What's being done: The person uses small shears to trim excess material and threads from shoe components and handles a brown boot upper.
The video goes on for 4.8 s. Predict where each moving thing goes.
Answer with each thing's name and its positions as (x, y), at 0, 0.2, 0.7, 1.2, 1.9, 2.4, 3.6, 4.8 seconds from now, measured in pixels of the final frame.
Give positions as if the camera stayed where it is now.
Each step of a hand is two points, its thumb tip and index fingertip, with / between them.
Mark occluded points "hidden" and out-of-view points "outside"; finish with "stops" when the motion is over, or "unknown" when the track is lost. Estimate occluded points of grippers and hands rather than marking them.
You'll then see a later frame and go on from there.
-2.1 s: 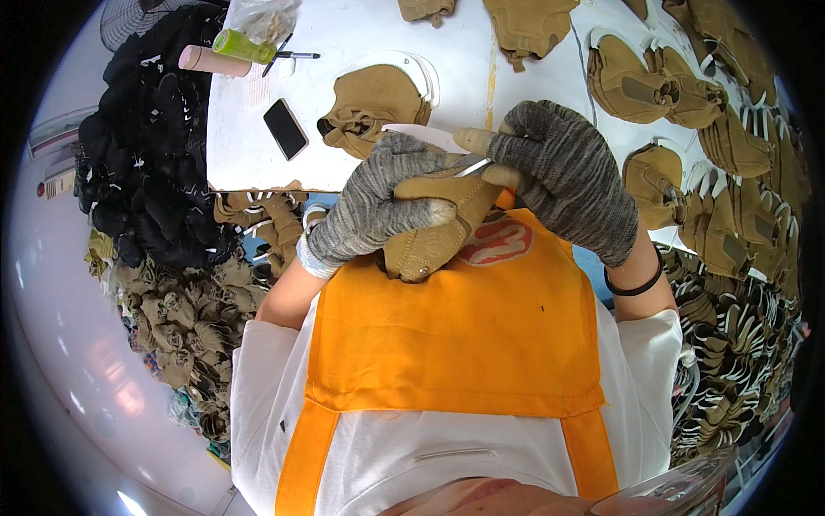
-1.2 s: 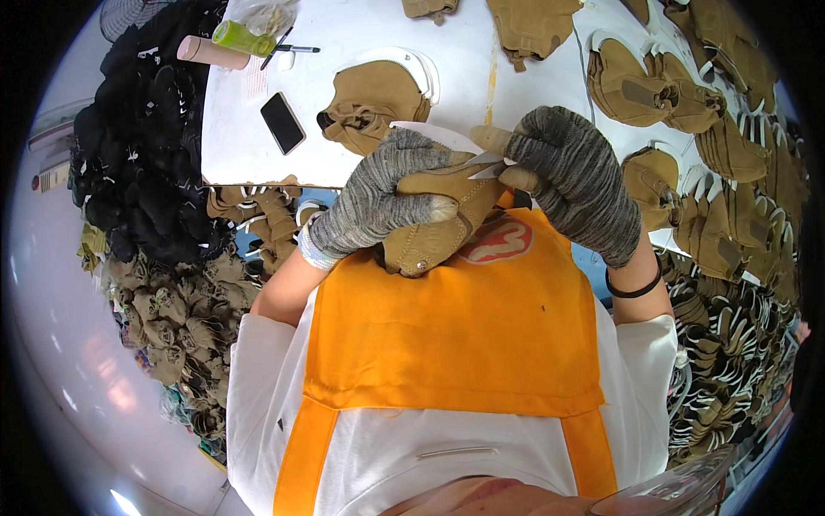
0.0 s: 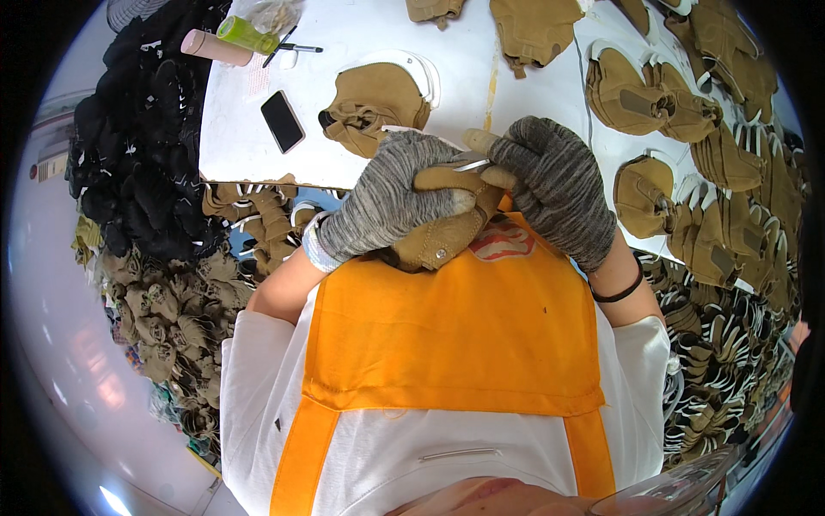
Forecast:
small metal shears: (474, 164) (472, 163) (475, 156) (484, 143) (500, 149) (471, 162) (468, 165) (464, 170)
left hand: (468, 206)/(467, 163) (475, 194)/(472, 169) (471, 187)/(463, 164) (472, 184)/(459, 165) (440, 196)/(423, 163) (447, 204)/(434, 168) (443, 216)/(435, 176) (451, 214)/(441, 170)
right hand: (507, 183)/(489, 148) (507, 183)/(488, 150) (499, 168)/(482, 137) (490, 157)/(484, 125) (490, 167)/(487, 131) (493, 166)/(470, 135) (494, 171)/(476, 149) (500, 176)/(481, 154)

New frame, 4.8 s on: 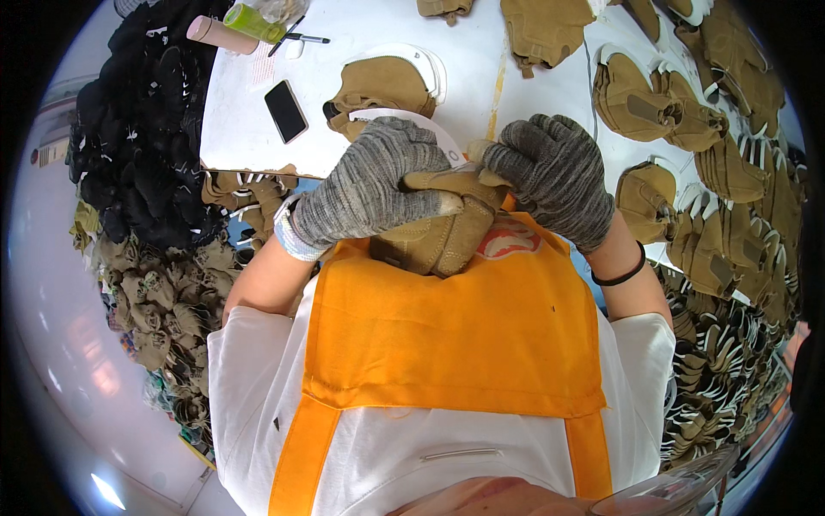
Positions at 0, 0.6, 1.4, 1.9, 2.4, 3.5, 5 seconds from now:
small metal shears: (469, 168) (473, 169) (474, 169) (465, 173) (466, 176) (460, 176) (495, 135)
left hand: (454, 213)/(446, 167) (464, 209)/(447, 168) (459, 211)/(438, 172) (458, 212)/(439, 178) (458, 217)/(443, 174) (463, 216)/(445, 173) (472, 215)/(452, 178)
right hand: (505, 175)/(487, 152) (502, 183)/(481, 148) (500, 182)/(487, 149) (498, 186)/(480, 160) (498, 185)/(479, 159) (497, 183)/(470, 157) (506, 144)/(499, 135)

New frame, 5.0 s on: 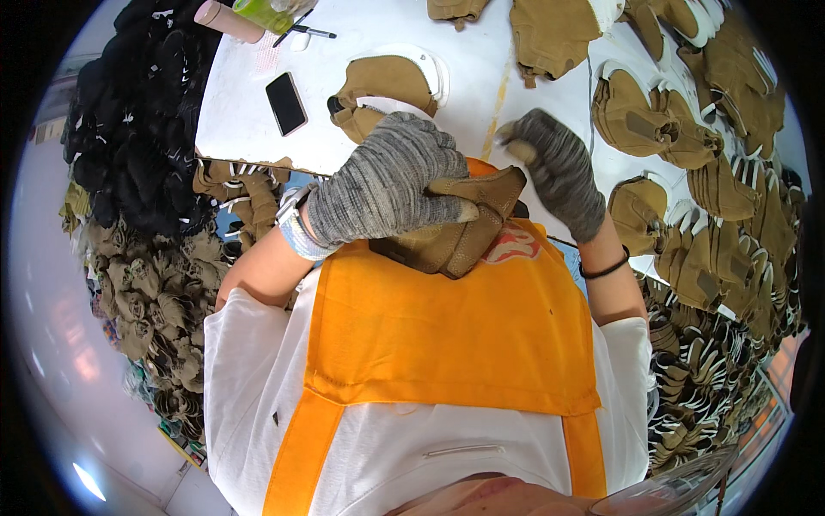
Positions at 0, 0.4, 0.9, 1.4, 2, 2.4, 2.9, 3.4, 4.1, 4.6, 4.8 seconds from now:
brown boot upper with white toe edge: (445, 224) (447, 216) (453, 186) (509, 128) (556, 75) (443, 50) (487, 51) (465, 66) (410, 13) (433, 46) (432, 49)
small metal shears: (500, 142) (548, 156) hidden hidden hidden hidden hidden hidden hidden hidden hidden
left hand: (474, 218)/(456, 181) (471, 209)/(470, 163) (496, 170)/(491, 129) (517, 102)/(516, 64) (468, 84)/(482, 65) (415, 40)/(434, 13) (413, 45)/(470, 47) (446, 95)/(441, 52) (326, 33)/(397, 11) (358, 38)/(427, 26) (372, 46)/(427, 29)
right hand: (510, 151)/(504, 142) (550, 162)/(553, 153) (520, 135)/(502, 134) (570, 107)/(556, 100) (668, 104)/(632, 76) (523, 118)/(521, 96) (547, 75)/(540, 45) (512, 86)/(520, 68) (516, 126)/(508, 89) (520, 122)/(526, 78) (521, 117)/(522, 81)

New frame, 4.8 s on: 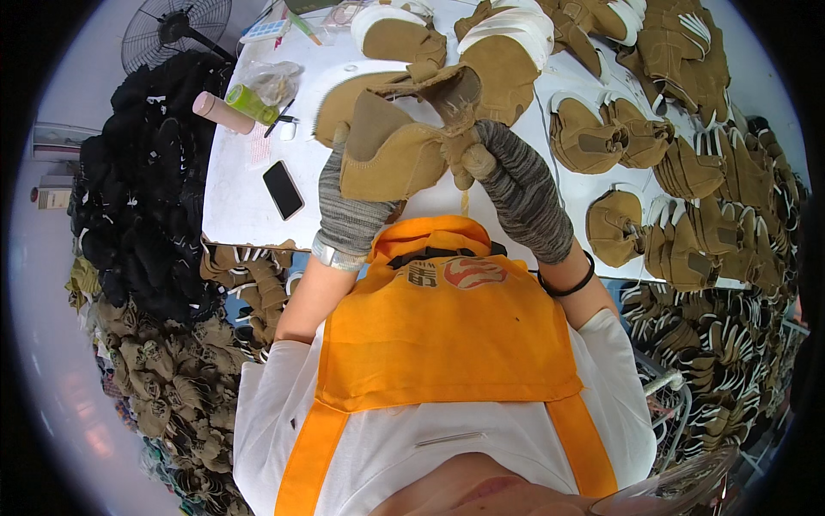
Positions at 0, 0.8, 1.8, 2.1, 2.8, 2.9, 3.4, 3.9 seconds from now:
brown boot upper with white toe edge: (393, 132) (295, 117) (294, 121) (301, 117) (308, 118) (308, 118) (320, 117) (334, 117)
small metal shears: hidden hidden (524, 200) (515, 140) (454, 182) (452, 181) (463, 183) (513, 175)
left hand: (349, 137)/(388, 115) (278, 178)/(294, 128) (255, 181)/(276, 131) (267, 181)/(282, 134) (273, 177)/(297, 128) (271, 175)/(296, 127) (280, 167)/(310, 119) (300, 139)/(334, 116)
right hand: (469, 169)/(464, 140) (473, 159)/(468, 147) (531, 204)/(537, 200) (516, 152)/(506, 149) (474, 191)/(460, 183) (473, 192)/(458, 187) (474, 192)/(461, 172) (515, 184)/(518, 170)

